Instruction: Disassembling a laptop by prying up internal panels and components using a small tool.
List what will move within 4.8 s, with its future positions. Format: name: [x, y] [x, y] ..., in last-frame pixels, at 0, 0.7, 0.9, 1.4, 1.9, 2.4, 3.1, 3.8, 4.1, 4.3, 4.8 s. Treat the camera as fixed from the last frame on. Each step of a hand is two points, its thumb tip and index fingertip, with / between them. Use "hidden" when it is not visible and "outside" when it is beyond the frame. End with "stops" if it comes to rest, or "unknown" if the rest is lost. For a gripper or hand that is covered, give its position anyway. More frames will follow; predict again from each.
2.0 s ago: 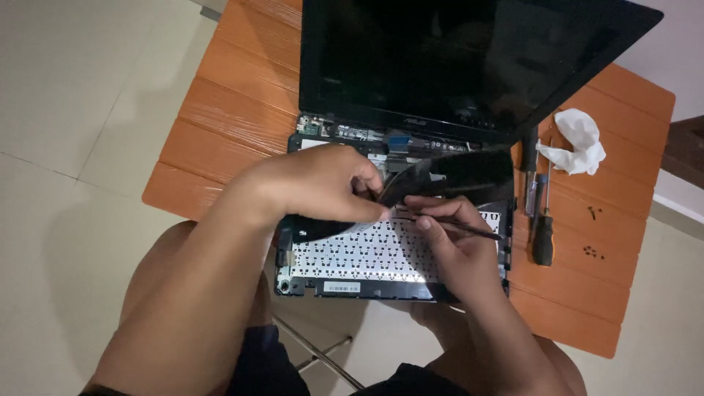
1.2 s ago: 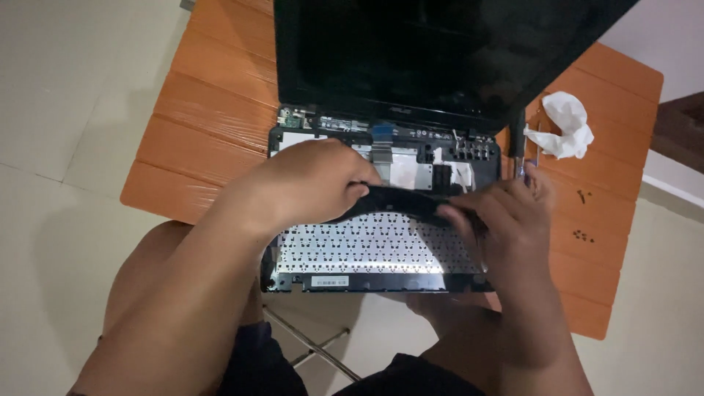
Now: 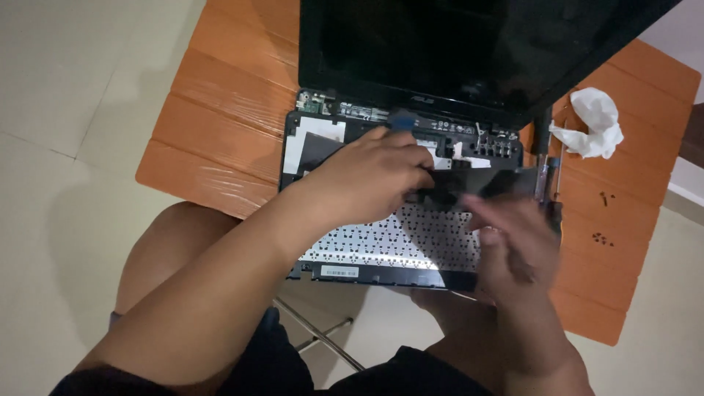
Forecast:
metal tweezers: [499, 207] [449, 239] [445, 242] [416, 232] [411, 230] [409, 242] [384, 254] [407, 239] [389, 253] [408, 236] [412, 237]
right hand: [480, 231]/[467, 202] [411, 245]/[407, 230] [406, 239]/[403, 226] [377, 235]/[385, 225] [376, 238]/[383, 224] [376, 238]/[376, 228] [371, 253]/[361, 245] [373, 240]/[374, 231] [368, 248]/[366, 240] [375, 233]/[377, 228] [386, 233]/[384, 230]

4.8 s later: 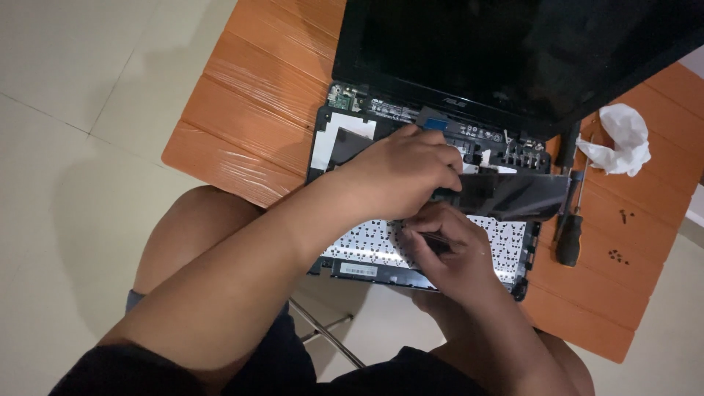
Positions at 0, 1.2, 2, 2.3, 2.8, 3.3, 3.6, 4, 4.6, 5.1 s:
metal tweezers: [436, 239] [439, 247] [432, 252] [441, 247] [454, 241] [451, 249] [451, 248] [459, 240] [456, 245] [454, 245]
right hand: [409, 232]/[407, 229] [406, 237]/[406, 235] [408, 245]/[403, 240] [412, 237]/[409, 237] [421, 238]/[420, 234] [421, 242]/[417, 239] [420, 240]/[416, 238] [429, 236]/[426, 235] [426, 239]/[424, 239] [423, 239]/[421, 239]

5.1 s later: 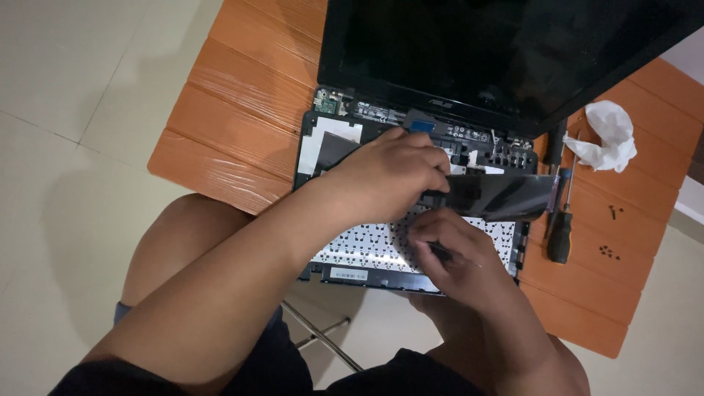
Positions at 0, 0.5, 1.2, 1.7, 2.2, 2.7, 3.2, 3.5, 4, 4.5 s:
metal tweezers: [443, 247] [437, 246] [454, 233] [457, 233] [454, 234] [453, 237] [457, 232] [454, 233] [452, 234] [456, 228]
right hand: [413, 242]/[411, 242] [409, 243]/[407, 234] [425, 234]/[422, 230] [426, 238]/[421, 229] [422, 236]/[420, 230] [421, 237]/[416, 234] [426, 233]/[429, 233] [427, 236]/[429, 233] [420, 230]/[423, 233] [424, 224]/[421, 221]

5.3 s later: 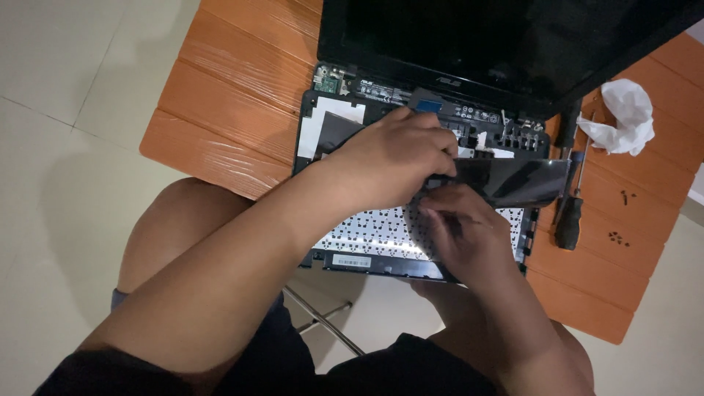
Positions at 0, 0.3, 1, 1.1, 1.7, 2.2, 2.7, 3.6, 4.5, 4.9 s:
metal tweezers: [450, 215] [447, 218] [447, 221] [447, 223] [443, 233] [440, 235] [438, 238] [442, 236] [439, 234] [441, 229]
right hand: [424, 206]/[421, 204] [419, 213]/[415, 210] [419, 216]/[414, 213] [420, 218]/[416, 215] [413, 234]/[407, 229] [411, 237]/[404, 229] [410, 243]/[402, 235] stops

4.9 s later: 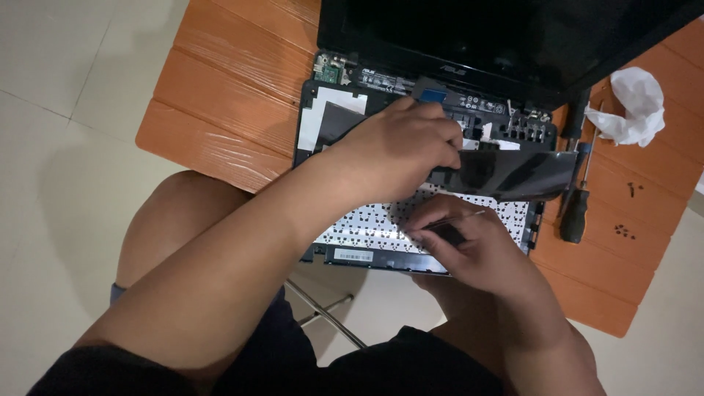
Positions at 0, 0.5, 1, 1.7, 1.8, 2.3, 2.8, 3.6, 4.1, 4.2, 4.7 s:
black plastic keyboard backing sheet: [465, 172] [477, 168] [481, 178] [511, 154] [514, 152] [513, 159] [513, 160] [514, 157] [513, 161] stops
metal tweezers: [443, 222] [540, 209] [530, 200] [500, 208] [502, 210] [558, 232] [563, 234] [550, 227] [537, 233] [533, 231] [518, 215]
left hand: [426, 158]/[446, 169] [442, 162]/[456, 167] [457, 208]/[469, 182] [499, 196]/[482, 175] [497, 197]/[493, 168] [484, 195]/[502, 165] [489, 186]/[501, 165] [485, 195]/[501, 162] [487, 196]/[502, 162] [486, 196]/[499, 161] [489, 202]/[500, 162]
right hand: [415, 236]/[408, 227] [510, 207]/[498, 206] [526, 216]/[520, 202] [478, 210]/[483, 190] [474, 212]/[487, 181] [526, 225]/[542, 207] [518, 214]/[555, 197] [518, 211]/[543, 196] [511, 225]/[527, 223] [500, 223]/[525, 230] [490, 209]/[517, 227]

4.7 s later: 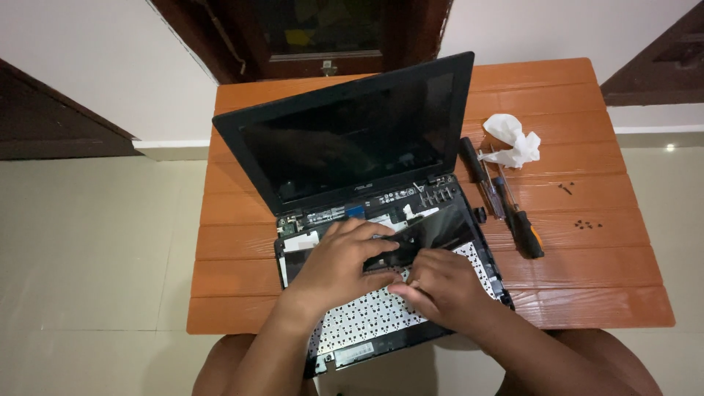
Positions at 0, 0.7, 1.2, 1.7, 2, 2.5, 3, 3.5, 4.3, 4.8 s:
metal tweezers: [411, 283] [413, 285] [414, 290] [411, 283] [406, 289] [398, 293] [415, 270] [394, 283] [395, 295] [392, 297]
left hand: [399, 280]/[398, 246] [399, 292]/[398, 247] [393, 283]/[398, 248] [395, 272]/[398, 246] [387, 271]/[393, 251] [387, 270]/[392, 251] [384, 266]/[391, 252] [375, 261]/[389, 253] stops
right hand: [389, 289]/[417, 291] [388, 294]/[401, 283] [402, 301]/[398, 286] [394, 291]/[392, 274] [387, 287]/[380, 269] [392, 284]/[382, 273] [401, 281]/[395, 269] [387, 302]/[389, 301] [388, 309]/[391, 310] [386, 307]/[392, 310]

